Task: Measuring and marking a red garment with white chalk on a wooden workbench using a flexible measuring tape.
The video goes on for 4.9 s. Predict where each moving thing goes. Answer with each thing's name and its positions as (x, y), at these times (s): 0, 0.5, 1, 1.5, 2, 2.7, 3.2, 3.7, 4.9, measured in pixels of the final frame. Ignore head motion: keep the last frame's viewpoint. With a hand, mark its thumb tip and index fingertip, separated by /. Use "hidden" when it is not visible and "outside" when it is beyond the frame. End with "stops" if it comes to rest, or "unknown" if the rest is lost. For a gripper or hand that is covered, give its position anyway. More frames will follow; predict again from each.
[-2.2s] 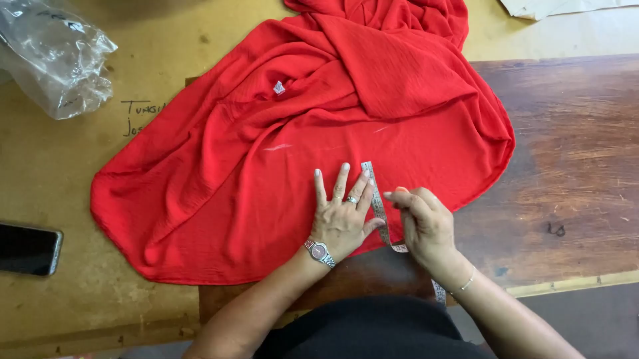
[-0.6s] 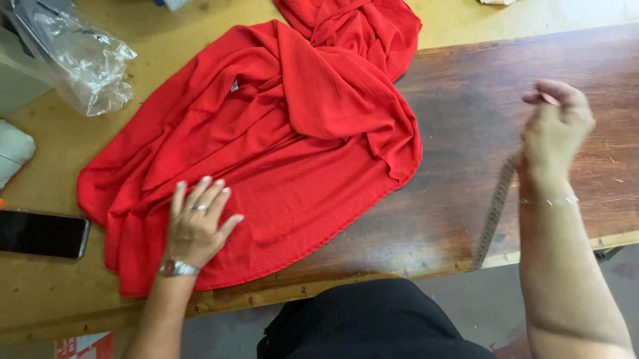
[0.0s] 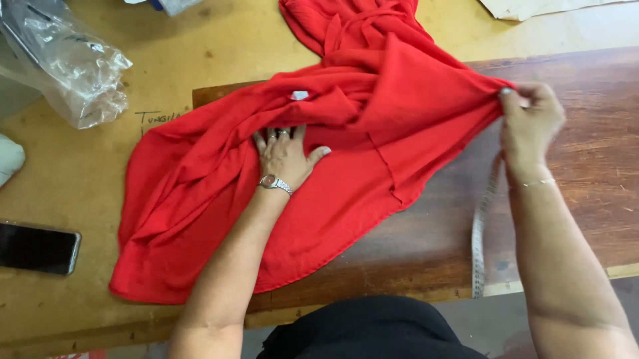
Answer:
red garment: (319, 135) (340, 143) (320, 134) (322, 153) (321, 136) (310, 148) stops
white measuring tape: (480, 219) (424, 127) (434, 127) (473, 145) (424, 201) (393, 259) (390, 243) (385, 215) (388, 227)
pinkish tailor's chalk: (523, 101) hidden hidden hidden hidden (392, 272) (428, 252) (427, 260) (429, 249)
left hand: (328, 148)/(304, 118) (345, 116)/(333, 122) (286, 144)/(292, 129) (300, 271)/(278, 214) (372, 164)/(375, 141) (386, 252)/(387, 245) (372, 198)/(372, 196) (364, 160)/(360, 160) (382, 198)/(365, 170)
right hand: (508, 89)/(511, 90) (413, 157)/(406, 148) (434, 156)/(423, 140) (464, 169)/(462, 153) (414, 226)/(408, 208) (402, 285)/(383, 286) (419, 267)/(407, 261) (411, 275)/(411, 260) (423, 266)/(417, 254)

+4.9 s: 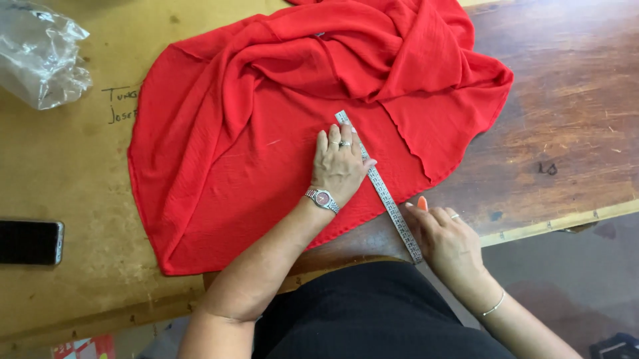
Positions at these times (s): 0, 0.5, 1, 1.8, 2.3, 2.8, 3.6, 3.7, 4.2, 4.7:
red garment: (295, 115) (295, 115) (295, 115) (295, 115) (295, 112) (315, 116) (316, 113) (314, 112) (295, 111) (299, 100)
white measuring tape: (380, 187) (371, 182) (365, 177) (364, 176) (350, 190) (341, 209) (335, 198) (333, 197) (356, 181) (356, 181)
pinkish tailor's chalk: (422, 204) (350, 113) (337, 113) (344, 107) (418, 42) (433, 92) (378, 207) (378, 205) (492, 108) hidden
left hand: (373, 160)/(353, 132) (375, 165)/(353, 130) (373, 163)/(352, 132) (373, 163)/(352, 131) (335, 193)/(319, 156) (324, 208)/(300, 172) (289, 60)/(286, 37) (269, 57)/(281, 32) (358, 85)/(362, 89) (369, 92)/(375, 74)
right hand: (417, 222)/(411, 211) (356, 115)/(353, 111) (344, 109)/(343, 106) (353, 102)/(353, 100) (405, 72)/(403, 50) (416, 116)/(422, 110) (372, 231)/(370, 216) (372, 230)/(370, 215) (477, 109)/(482, 103) (487, 26)/(483, 25)

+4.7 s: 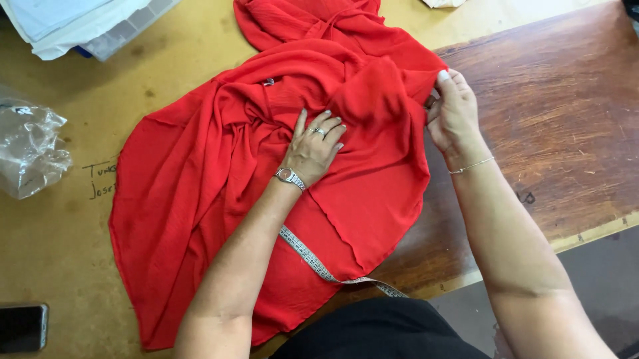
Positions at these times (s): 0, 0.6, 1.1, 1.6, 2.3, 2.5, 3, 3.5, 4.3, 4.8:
red garment: (275, 155) (271, 157) (310, 161) (306, 165) (295, 149) (292, 159) (284, 178) (293, 182) (291, 207) (291, 207)
white measuring tape: (321, 269) (321, 269) (321, 269) (321, 269) (321, 269) (321, 269) (325, 255) (437, 322) (379, 288) (369, 256)
pinkish tailor's chalk: hidden hidden (539, 96) (392, 113) (382, 107) (410, 119) (383, 255) (495, 282) (437, 275) (409, 270)
left hand: (340, 143)/(343, 126) (341, 136)/(331, 118) (326, 124)/(312, 116) (333, 132)/(318, 129) (312, 199)/(297, 168) (306, 273)/(274, 228) (318, 294)/(293, 246) (383, 307)/(389, 251) (337, 238)/(350, 230) (344, 190)/(337, 180)
right hand: (443, 74)/(440, 73) (402, 100)/(406, 94) (534, 99)/(531, 99) (384, 143)/(383, 120) (377, 135)/(373, 112) (395, 147)/(400, 121) (379, 282)/(383, 272) (494, 305)/(495, 295) (426, 289)/(432, 285) (397, 283)/(400, 281)

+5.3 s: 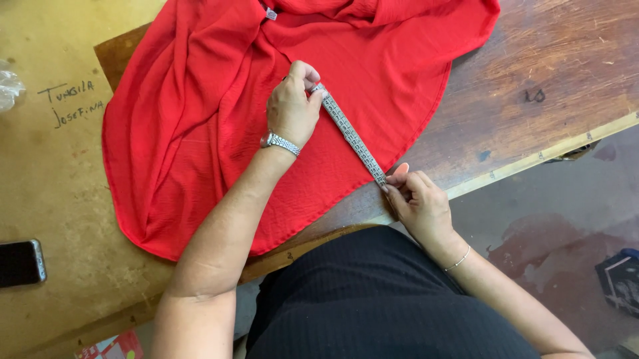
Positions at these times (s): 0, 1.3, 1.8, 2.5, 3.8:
white measuring tape: (352, 138) (341, 125) (345, 145) (324, 134) (323, 125)
pinkish tailor's chalk: (401, 172) (392, 168) (398, 132) (301, 83) (363, 132)
left hand: (321, 92)/(314, 81) (316, 91)/(305, 69) (356, 130)/(322, 96) (353, 135)/(319, 97) (344, 136)/(320, 94)
right hand: (386, 188)/(391, 183) (383, 186)/(386, 182) (406, 140)/(408, 111) (310, 78)/(307, 77) (353, 167)/(355, 145)

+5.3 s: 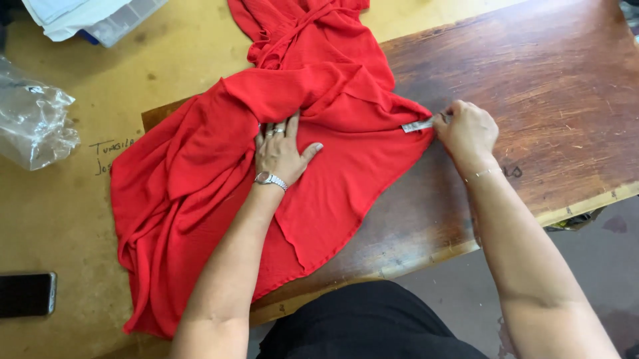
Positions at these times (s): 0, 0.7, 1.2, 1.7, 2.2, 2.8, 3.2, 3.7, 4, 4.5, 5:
red garment: (275, 165) (260, 157) (272, 155) (271, 172) stops
white measuring tape: (417, 126) (433, 128) (447, 130) (419, 155) (369, 225) (352, 219) (344, 218) (346, 220) stops
pinkish tailor's chalk: hidden hidden (408, 109) (394, 162) (410, 221) (393, 247) (385, 240) (386, 241) (386, 240) (401, 254) (389, 249)
left hand: (320, 145)/(296, 111) (374, 251)/(375, 201) (326, 198)/(311, 154) (378, 219)/(373, 179) (337, 208)/(335, 203) (323, 172)/(322, 153) (317, 171)/(315, 152) (318, 175)/(316, 159) (321, 174)/(319, 182) (347, 216)/(320, 180) (349, 225)/(318, 180)
right hand: (437, 118)/(449, 116) (376, 95)/(384, 94) (400, 132)/(402, 115) (394, 188)/(386, 167) (408, 246)/(408, 220) (391, 271)/(392, 247) (381, 264)/(383, 240) (382, 266)/(382, 242) (379, 266)/(379, 242) (400, 283)/(395, 261) (387, 263)/(388, 256)

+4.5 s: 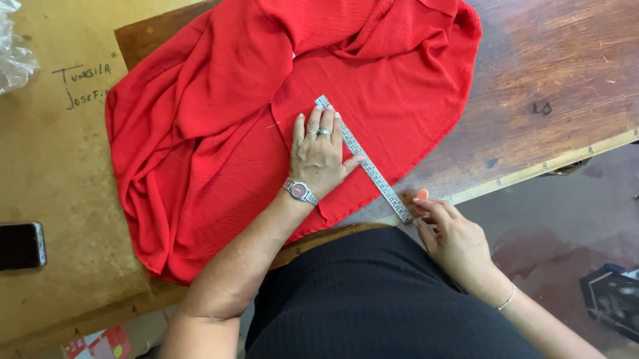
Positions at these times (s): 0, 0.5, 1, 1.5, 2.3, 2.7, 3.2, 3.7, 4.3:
red garment: (280, 115) (280, 115) (280, 115) (280, 115) (283, 100) (291, 101) (234, 133) (227, 124) (281, 99)
white measuring tape: (367, 165) (367, 164) (364, 165) (365, 167) (359, 153) (374, 132) (547, 157) (421, 128) (482, 139)
pinkish tailor's chalk: (422, 195) (410, 190) (336, 104) (307, 103) (380, 139) (412, 137) (622, 82) hidden hidden
left hand: (366, 156)/(337, 115) (368, 166)/(335, 115) (368, 169)/(335, 116) (365, 165)/(337, 121) (363, 165)/(337, 114) (340, 179)/(311, 128) (232, 239)/(193, 192) (289, 98)/(273, 84) (305, 88)/(299, 84)
right hand: (420, 225)/(417, 203) (408, 204)/(410, 197) (346, 102)/(342, 100) (311, 95)/(311, 98) (370, 160)/(369, 151) (399, 160)/(398, 147) (601, 74)/(622, 48) (340, 18)/(349, 16) (461, 13)/(470, 7)

